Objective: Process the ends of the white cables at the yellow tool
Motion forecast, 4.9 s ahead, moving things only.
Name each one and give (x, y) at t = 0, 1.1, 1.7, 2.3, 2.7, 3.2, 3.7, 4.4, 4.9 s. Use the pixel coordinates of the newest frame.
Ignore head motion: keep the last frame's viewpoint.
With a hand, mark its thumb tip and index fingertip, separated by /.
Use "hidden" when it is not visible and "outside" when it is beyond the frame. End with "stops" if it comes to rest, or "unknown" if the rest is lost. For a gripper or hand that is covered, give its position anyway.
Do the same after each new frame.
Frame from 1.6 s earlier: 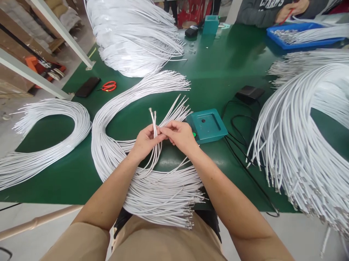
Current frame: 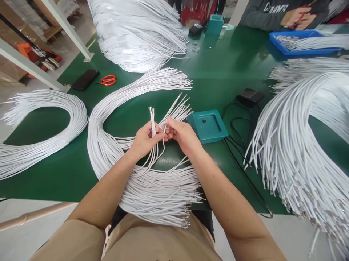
left hand: (166, 134)/(157, 133) (163, 132)/(164, 124) (165, 134)/(162, 126) (165, 136)/(163, 128) (162, 134)/(160, 125) (161, 134)/(162, 130) (163, 140)/(161, 125) (164, 138)/(155, 133) (165, 136)/(154, 133)
right hand: (166, 116)/(165, 128) (167, 128)/(165, 130) (179, 128)/(175, 128) (186, 120)/(187, 111) (168, 131)/(168, 127) (172, 174)/(170, 174) (168, 142)/(166, 141) (166, 123)/(166, 129) (164, 127)/(165, 133)

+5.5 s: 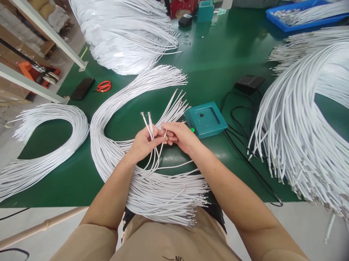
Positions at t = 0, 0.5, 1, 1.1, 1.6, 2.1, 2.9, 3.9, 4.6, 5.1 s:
left hand: (166, 138)/(155, 136) (161, 134)/(157, 124) (162, 134)/(162, 124) (162, 135)/(162, 124) (163, 133)/(161, 123) (163, 133)/(161, 124) (158, 133)/(156, 122) (158, 134)/(155, 127) (165, 137)/(161, 132) (171, 141)/(158, 136)
right hand: (160, 122)/(164, 133) (161, 123)/(161, 129) (163, 124)/(163, 130) (161, 126)/(161, 131) (174, 124)/(172, 123) (176, 124)/(172, 124) (172, 123)/(170, 118) (157, 145)/(161, 148) (181, 112)/(182, 123) (167, 124)/(169, 127)

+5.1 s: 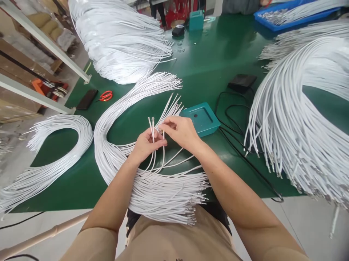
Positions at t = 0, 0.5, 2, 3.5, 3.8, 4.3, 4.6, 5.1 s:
small bunch of white cables: (154, 143) (150, 140) (148, 140) (151, 140) (144, 141) (148, 138) (158, 141) (153, 143)
left hand: (167, 141)/(156, 138) (161, 135)/(151, 135) (160, 136)/(157, 123) (160, 137)/(159, 128) (154, 134)/(152, 125) (150, 128)/(153, 125) (162, 139)/(162, 131) (162, 136)/(152, 136)
right hand: (162, 125)/(164, 128) (160, 120)/(161, 124) (155, 127)/(156, 129) (175, 118)/(174, 110) (162, 131)/(160, 128) (164, 172)/(167, 174) (161, 128)/(161, 128) (158, 129)/(161, 132)

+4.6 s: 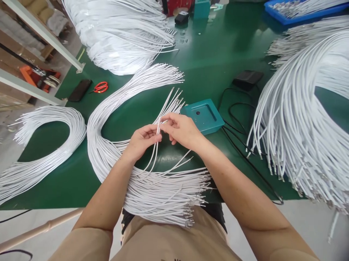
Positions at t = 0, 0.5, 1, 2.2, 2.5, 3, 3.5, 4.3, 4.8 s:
left hand: (161, 137)/(161, 129) (161, 134)/(150, 134) (162, 134)/(150, 134) (162, 134)/(150, 135) (161, 134)/(155, 120) (157, 131)/(156, 120) (160, 132)/(157, 123) stops
right hand: (160, 125)/(160, 125) (158, 127)/(161, 130) (160, 124)/(161, 130) (160, 121)/(163, 131) (160, 123)/(159, 129) (162, 124)/(161, 125) (161, 124)/(160, 129) (171, 122)/(168, 122) (172, 121)/(168, 121)

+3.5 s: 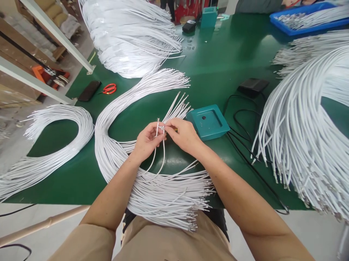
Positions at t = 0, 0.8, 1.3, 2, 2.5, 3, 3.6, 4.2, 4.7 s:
left hand: (167, 135)/(163, 126) (165, 134)/(161, 125) (166, 136)/(162, 127) (161, 134)/(156, 124) (165, 136)/(165, 125) (167, 139)/(163, 123) (168, 138)/(167, 136) (168, 138)/(167, 136) (167, 136)/(164, 130)
right hand: (168, 127)/(166, 132) (177, 126)/(174, 125) (178, 125)/(174, 124) (159, 155)/(158, 154) (164, 133)/(166, 136) (167, 125)/(168, 127) (166, 123)/(168, 130) (167, 123)/(170, 132) (168, 127)/(165, 130)

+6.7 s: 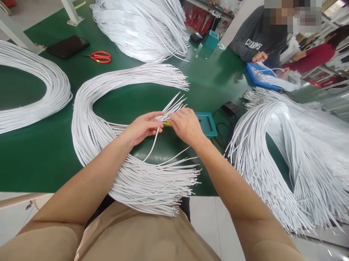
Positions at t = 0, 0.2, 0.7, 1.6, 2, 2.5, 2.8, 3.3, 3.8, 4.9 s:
small bunch of white cables: (156, 136) (156, 136) (156, 137) (159, 142) (164, 162) hidden hidden hidden hidden hidden
bundle of white cables: (170, 109) (170, 109) (170, 109) (170, 109) (170, 109) (170, 109) (170, 109) (145, 121) (142, 94) (151, 109)
left hand: (163, 123)/(165, 115) (164, 126)/(164, 115) (162, 129)/(163, 119) (167, 129)/(168, 118) (180, 148)/(174, 152) (156, 138)/(150, 121) (141, 135)/(140, 117) (142, 135)/(142, 128) (152, 115)/(149, 108) (165, 108)/(162, 105)
right hand: (170, 121)/(169, 122) (174, 123)/(174, 122) (175, 122)/(173, 122) (161, 158)/(157, 154) (154, 186)/(149, 183) (152, 182)/(155, 174) (139, 188)/(152, 170) (137, 194)/(149, 175) (150, 192)/(153, 180) (184, 101)/(182, 105)

